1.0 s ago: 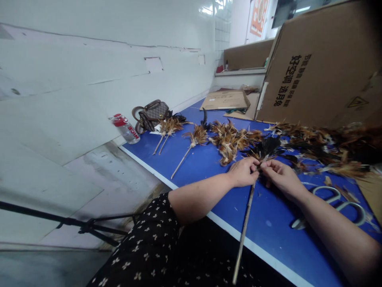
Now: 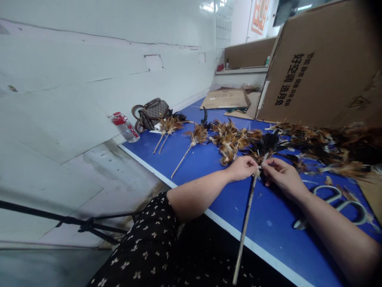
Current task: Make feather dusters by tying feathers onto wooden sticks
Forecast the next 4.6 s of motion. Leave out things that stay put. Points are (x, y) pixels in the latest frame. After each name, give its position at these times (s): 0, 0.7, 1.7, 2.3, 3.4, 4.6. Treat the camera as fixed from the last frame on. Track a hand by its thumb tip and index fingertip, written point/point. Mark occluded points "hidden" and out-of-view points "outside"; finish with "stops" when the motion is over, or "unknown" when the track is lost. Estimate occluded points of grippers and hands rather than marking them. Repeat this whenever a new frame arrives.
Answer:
left hand: (260, 169)/(256, 168) (266, 170)/(258, 166) (267, 172)/(260, 169) (264, 165)/(258, 165) (256, 170)/(254, 163) (258, 170)/(259, 171)
right hand: (260, 164)/(263, 166) (261, 163)/(266, 166) (260, 165)/(261, 166) (261, 167)/(264, 169) (258, 173)/(259, 176) (260, 169)/(262, 173)

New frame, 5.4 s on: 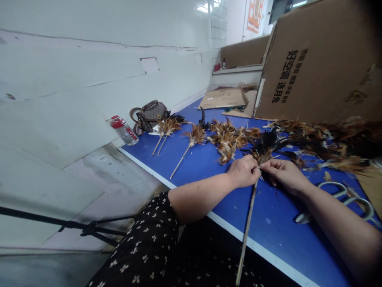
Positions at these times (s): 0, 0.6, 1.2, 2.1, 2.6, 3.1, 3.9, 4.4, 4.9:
feather duster with black and brown feathers: (258, 171) (262, 170) (260, 168) (260, 168) (255, 166) (254, 163) (250, 153) (250, 141) (251, 133)
large metal scissors: (335, 202) (335, 202) (335, 202) (335, 202) (335, 202) (335, 202) (328, 206) (318, 211) (303, 218)
piece of white string: hidden hidden hidden (314, 183) (313, 181) (310, 180) (279, 176) (271, 172) (247, 158)
left hand: (257, 169)/(256, 171) (254, 170)/(253, 171) (264, 170)/(259, 171) (263, 168)/(262, 166) (253, 161)/(254, 164) (252, 159)/(252, 162) (257, 152)/(249, 153) (258, 144)/(247, 140) (258, 137)/(247, 130)
right hand: (259, 165)/(262, 171) (269, 166)/(271, 170) (266, 166)/(269, 171) (267, 166)/(269, 171) (267, 167)/(269, 172) (266, 165)/(270, 171) (330, 180)/(316, 174) unknown

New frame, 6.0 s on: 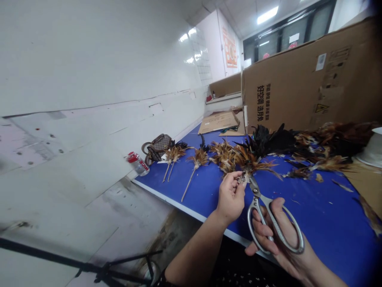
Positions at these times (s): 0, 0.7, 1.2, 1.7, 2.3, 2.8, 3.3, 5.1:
feather duster with black and brown feathers: hidden (215, 180) (191, 179) (189, 174) (208, 171) (216, 160) (226, 167) (189, 159)
large metal scissors: (266, 209) (302, 210) hidden hidden hidden hidden hidden hidden
right hand: (274, 198)/(253, 220) (289, 211)/(299, 219) unknown

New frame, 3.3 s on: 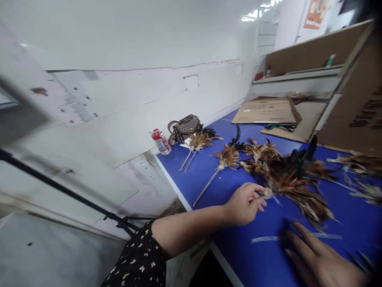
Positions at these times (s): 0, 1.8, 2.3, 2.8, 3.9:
feather duster with black and brown feathers: (268, 193) (214, 159) (210, 160) (251, 163) outside
left hand: (261, 204)/(264, 193) (218, 162)/(214, 159) (215, 159)/(211, 162) (257, 163)/(253, 161) (221, 169)/(217, 165)

